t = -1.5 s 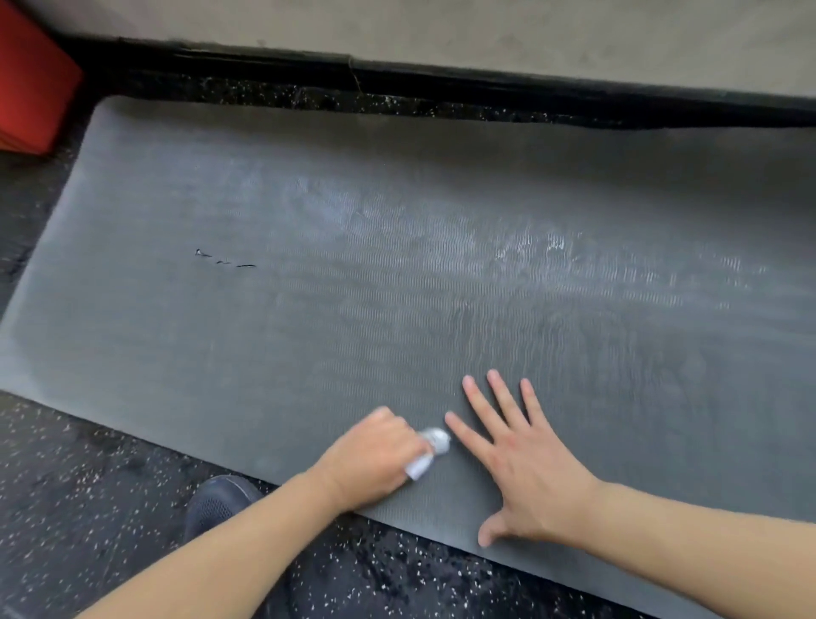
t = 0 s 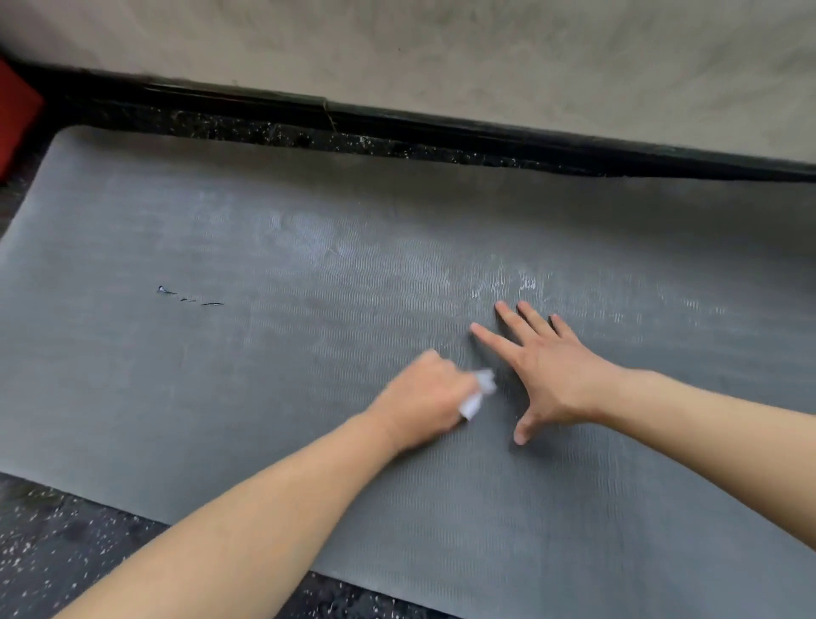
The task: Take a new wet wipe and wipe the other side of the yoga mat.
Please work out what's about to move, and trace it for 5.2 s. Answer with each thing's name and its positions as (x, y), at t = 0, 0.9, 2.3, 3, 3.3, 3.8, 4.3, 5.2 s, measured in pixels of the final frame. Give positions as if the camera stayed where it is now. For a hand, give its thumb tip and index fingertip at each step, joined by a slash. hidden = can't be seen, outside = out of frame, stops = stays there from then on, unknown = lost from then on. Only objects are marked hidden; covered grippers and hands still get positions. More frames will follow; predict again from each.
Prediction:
white wet wipe: (478, 393) (435, 227) (549, 231) (529, 269) (498, 265) (540, 373) (538, 474) (524, 572)
left hand: (462, 397)/(457, 391) (431, 238)/(428, 229) (546, 237)/(543, 223) (529, 275)/(519, 272) (491, 269)/(486, 269) (532, 378)/(531, 371) (525, 476)/(526, 466) (502, 541)/(497, 545)
right hand: (509, 445)/(475, 315) (524, 327)/(502, 214) (574, 303)/(555, 189) (585, 333)/(577, 212) (566, 393)/(574, 273) (558, 441)/(573, 307) (558, 430)/(567, 317) (603, 583)/(597, 408)

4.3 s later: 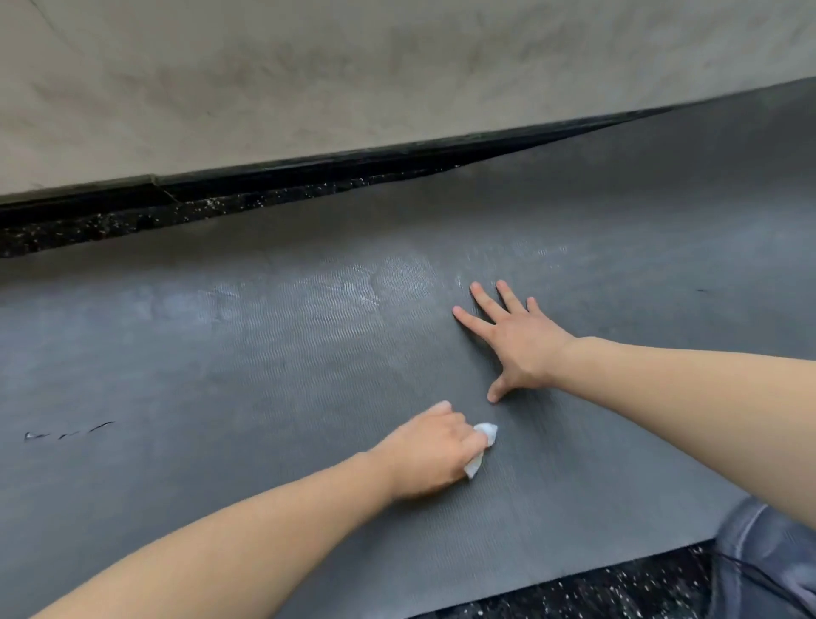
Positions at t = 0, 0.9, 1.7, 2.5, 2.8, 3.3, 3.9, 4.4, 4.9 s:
white wet wipe: (481, 447) (501, 537) (518, 425) (525, 345) (546, 346) (520, 313) (399, 194) (468, 187) (496, 195)
left hand: (472, 454)/(470, 445) (475, 520)/(471, 526) (507, 427)/(504, 426) (513, 350)/(506, 346) (540, 355)/(535, 337) (512, 319)/(503, 312) (392, 196)/(385, 199) (468, 189)/(460, 187) (486, 193)/(478, 191)
right hand: (483, 401)/(455, 302) (562, 512)/(505, 369) (544, 422)/(472, 312) (534, 325)/(477, 220) (537, 329)/(483, 227) (538, 326)/(484, 227) (542, 265)/(497, 176) stops

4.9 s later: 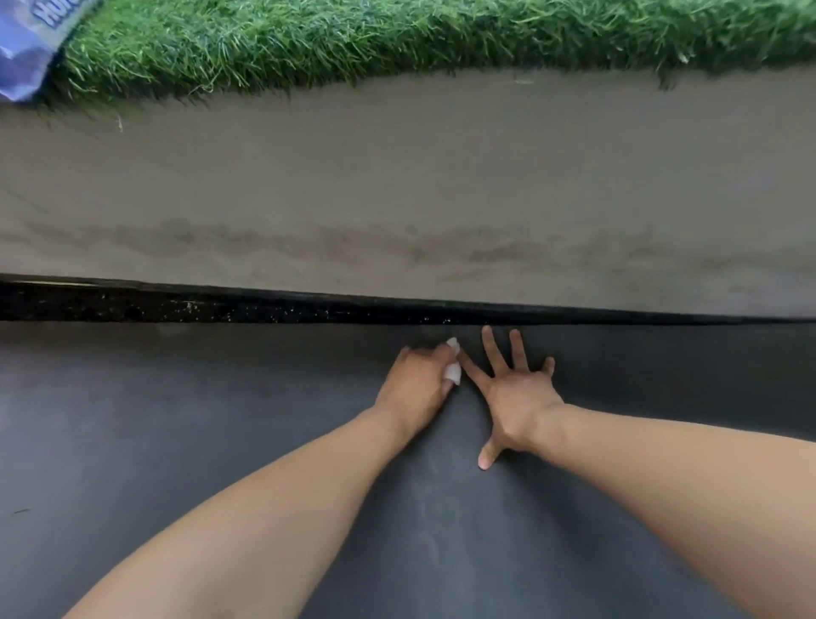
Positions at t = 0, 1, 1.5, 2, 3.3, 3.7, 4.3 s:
white wet wipe: (454, 364) (451, 371) (444, 469) (407, 463) (440, 613) outside outside
left hand: (442, 360)/(438, 353) (446, 378)/(446, 371) (439, 482)/(438, 471) (405, 465)/(397, 461) outside/(434, 604) outside outside
right hand: (481, 468)/(459, 345) (479, 532)/(505, 397) (440, 615)/(472, 456) outside/(476, 489) outside/(472, 593) outside/(474, 593) outside

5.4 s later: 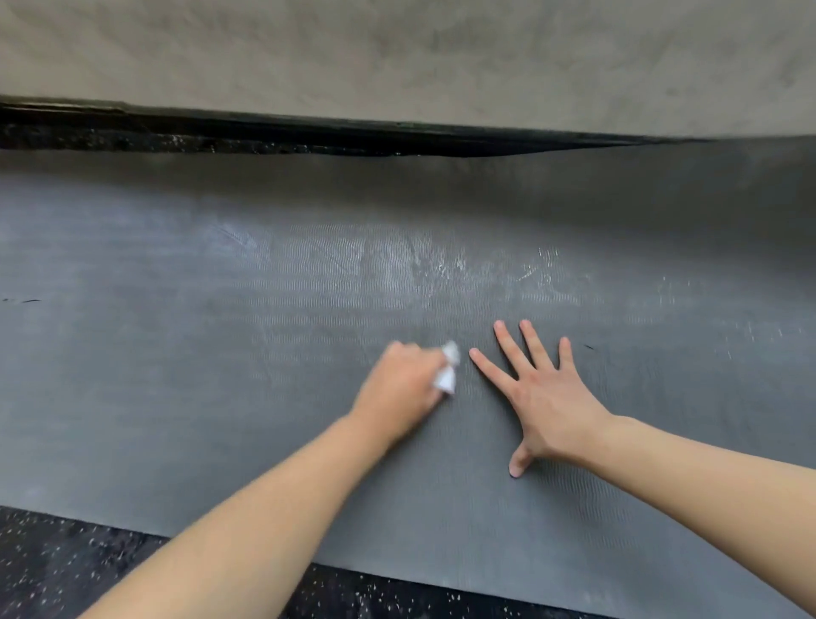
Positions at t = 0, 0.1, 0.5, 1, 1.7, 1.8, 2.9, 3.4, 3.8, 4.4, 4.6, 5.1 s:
white wet wipe: (447, 369) (415, 334) (422, 305) (442, 281) (449, 229) (450, 225) (489, 196) (499, 211) (480, 172) (493, 241) (472, 207) (515, 291)
left hand: (441, 378)/(438, 371) (412, 343)/(405, 337) (418, 317)/(411, 309) (442, 290)/(433, 285) (446, 233)/(437, 228) (450, 232)/(442, 228) (488, 211)/(486, 204) (493, 213)/(491, 209) (476, 176)/(469, 173) (487, 252)/(483, 248) (470, 217)/(461, 213) (506, 302)/(496, 296)
right hand: (506, 474)/(475, 339) (506, 474)/(476, 339) (497, 397)/(488, 282) (501, 372)/(503, 247) (522, 309)/(522, 198) (524, 312)/(522, 200) (525, 305)/(524, 202) (529, 306)/(526, 203) (528, 306)/(525, 199) (520, 306)/(529, 190) (521, 307)/(528, 192) (514, 355)/(536, 239)

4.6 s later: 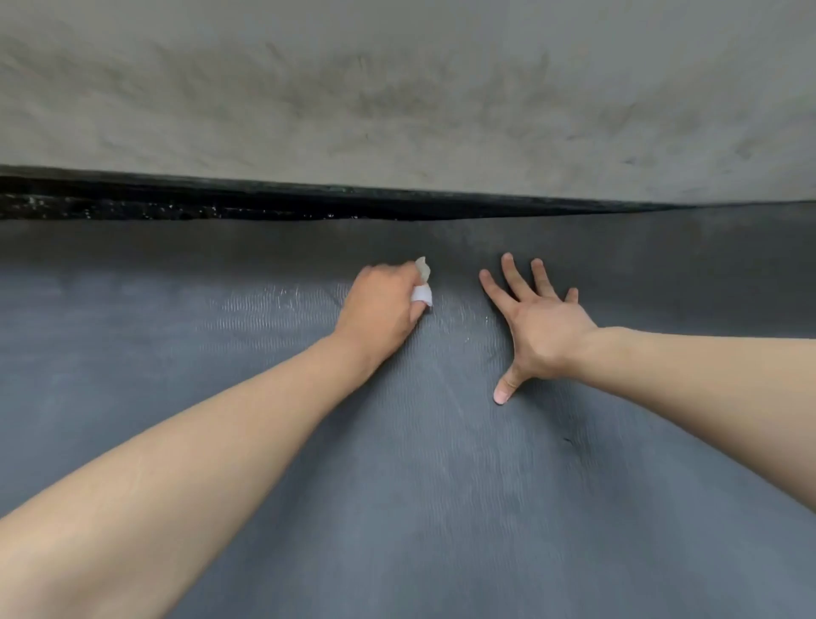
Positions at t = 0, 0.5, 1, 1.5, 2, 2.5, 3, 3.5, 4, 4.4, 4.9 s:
white wet wipe: (422, 285) (481, 388) (430, 367) (465, 491) outside outside outside (526, 483) (532, 443) (532, 395) (447, 252)
left hand: (420, 296)/(410, 290) (472, 402)/(459, 395) (429, 374)/(414, 370) (465, 495)/(455, 488) outside outside outside (528, 501)/(520, 490) (528, 448)/(510, 441) (527, 402)/(515, 393) (444, 254)/(433, 251)
right hand: (489, 409)/(484, 265) (489, 480)/(499, 326) (492, 528)/(497, 364) outside/(518, 501) outside/(523, 511) outside/(523, 517) (587, 603)/(556, 418) (582, 591)/(558, 417) (563, 469)/(549, 319) (560, 465)/(547, 316) (563, 417)/(549, 295)

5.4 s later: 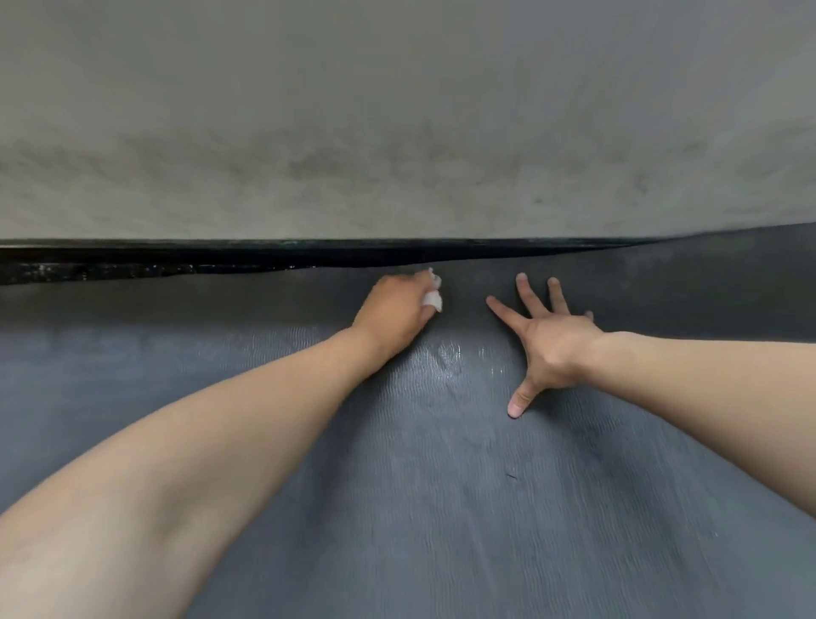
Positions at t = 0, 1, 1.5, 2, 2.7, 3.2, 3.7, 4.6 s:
white wet wipe: (433, 292) (457, 368) (479, 465) (491, 497) outside outside (477, 514) (476, 310)
left hand: (433, 300)/(430, 294) (451, 383)/(445, 371) (473, 474)/(457, 470) (495, 512)/(480, 506) outside outside (479, 535)/(473, 528) (481, 311)/(466, 312)
right hand: (505, 423)/(490, 293) (505, 450)/(496, 314) (505, 454)/(497, 315) outside/(497, 431) outside/(532, 515) outside/(535, 516) outside/(524, 496) (519, 314)/(527, 284)

